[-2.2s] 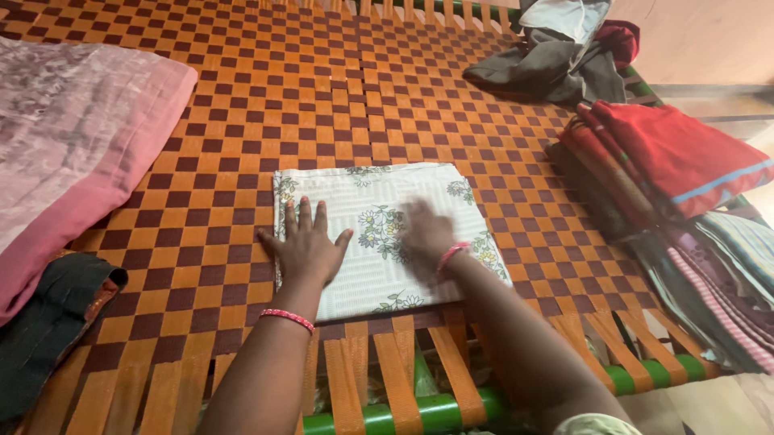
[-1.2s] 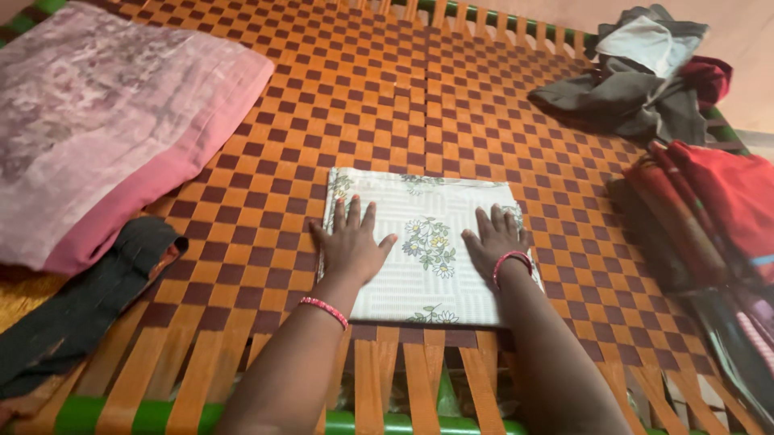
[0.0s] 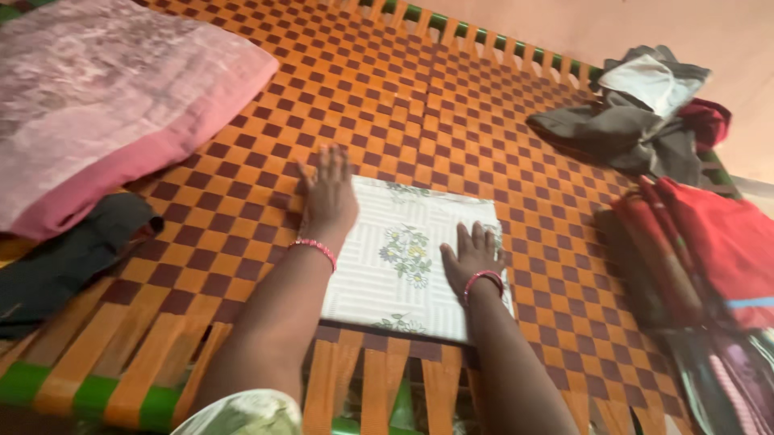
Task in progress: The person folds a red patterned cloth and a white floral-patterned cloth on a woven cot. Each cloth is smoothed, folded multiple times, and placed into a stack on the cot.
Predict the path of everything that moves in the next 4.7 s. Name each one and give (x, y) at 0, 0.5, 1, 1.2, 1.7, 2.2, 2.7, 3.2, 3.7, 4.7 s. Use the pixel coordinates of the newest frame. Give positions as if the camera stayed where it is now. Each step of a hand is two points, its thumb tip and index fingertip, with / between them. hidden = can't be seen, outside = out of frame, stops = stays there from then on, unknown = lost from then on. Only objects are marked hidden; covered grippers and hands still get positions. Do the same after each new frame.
white floral-patterned cloth: (405, 251) (405, 251) (405, 251) (412, 266) (404, 248) (504, 217) (504, 269) (527, 261) (528, 187) (435, 246)
left hand: (348, 184)/(348, 151) (348, 219)/(324, 191) (333, 252)/(305, 232) (328, 263)/(303, 240) (349, 188)/(352, 170) (645, 239)/(639, 209) (462, 333)/(477, 307) (416, 245)/(423, 239) (466, 179)/(457, 178) (445, 269)/(431, 231)
right hand: (445, 247)/(464, 224) (456, 248)/(475, 226) (524, 263)/(542, 243) (526, 276)/(540, 259) (530, 274)/(543, 259) (541, 267)/(552, 259) (621, 285)/(600, 285) (652, 293)/(664, 249) (636, 277)/(656, 244) (449, 286)/(453, 255)

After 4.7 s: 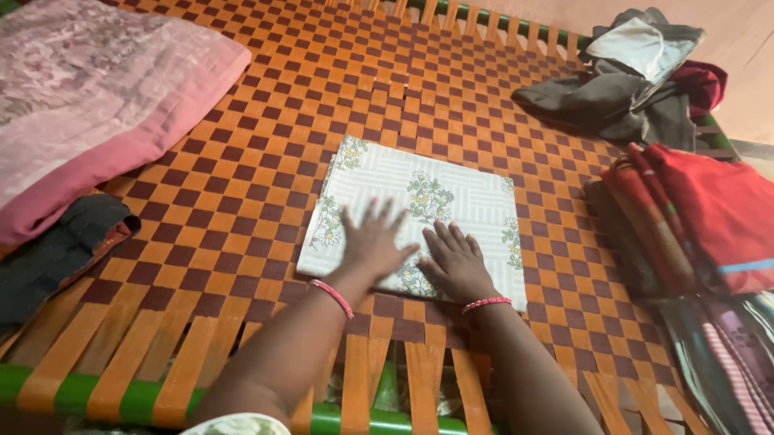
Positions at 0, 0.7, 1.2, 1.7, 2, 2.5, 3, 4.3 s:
left hand: (417, 241)/(404, 205) (427, 215)/(420, 185) (381, 181)/(361, 156) (376, 184)/(358, 160) (378, 184)/(359, 160) (379, 184)/(360, 158) (381, 181)/(374, 159) (338, 222)/(328, 187)
right hand: (424, 259)/(429, 230) (421, 264)/(429, 228) (483, 223)/(498, 206) (430, 212)/(441, 189) (438, 190)/(456, 170) (439, 182)/(456, 163) (461, 208)/(486, 193) (458, 220)/(465, 200)

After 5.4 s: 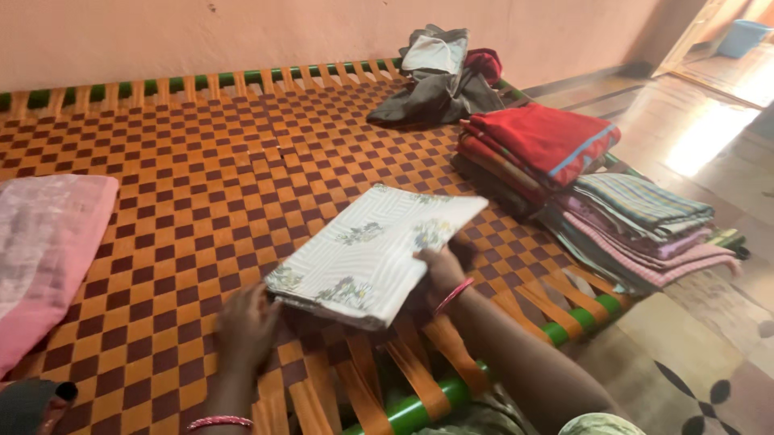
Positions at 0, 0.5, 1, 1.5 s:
white floral-patterned cloth: (369, 251) (501, 153) (541, 120) (531, 139)
left hand: (281, 300)/(267, 284) (268, 312)/(246, 291) (249, 335)/(227, 316) (247, 329)/(223, 314)
right hand: (414, 255)/(410, 233) (531, 130)/(518, 112) (586, 129)/(582, 127) (547, 162)/(583, 127)

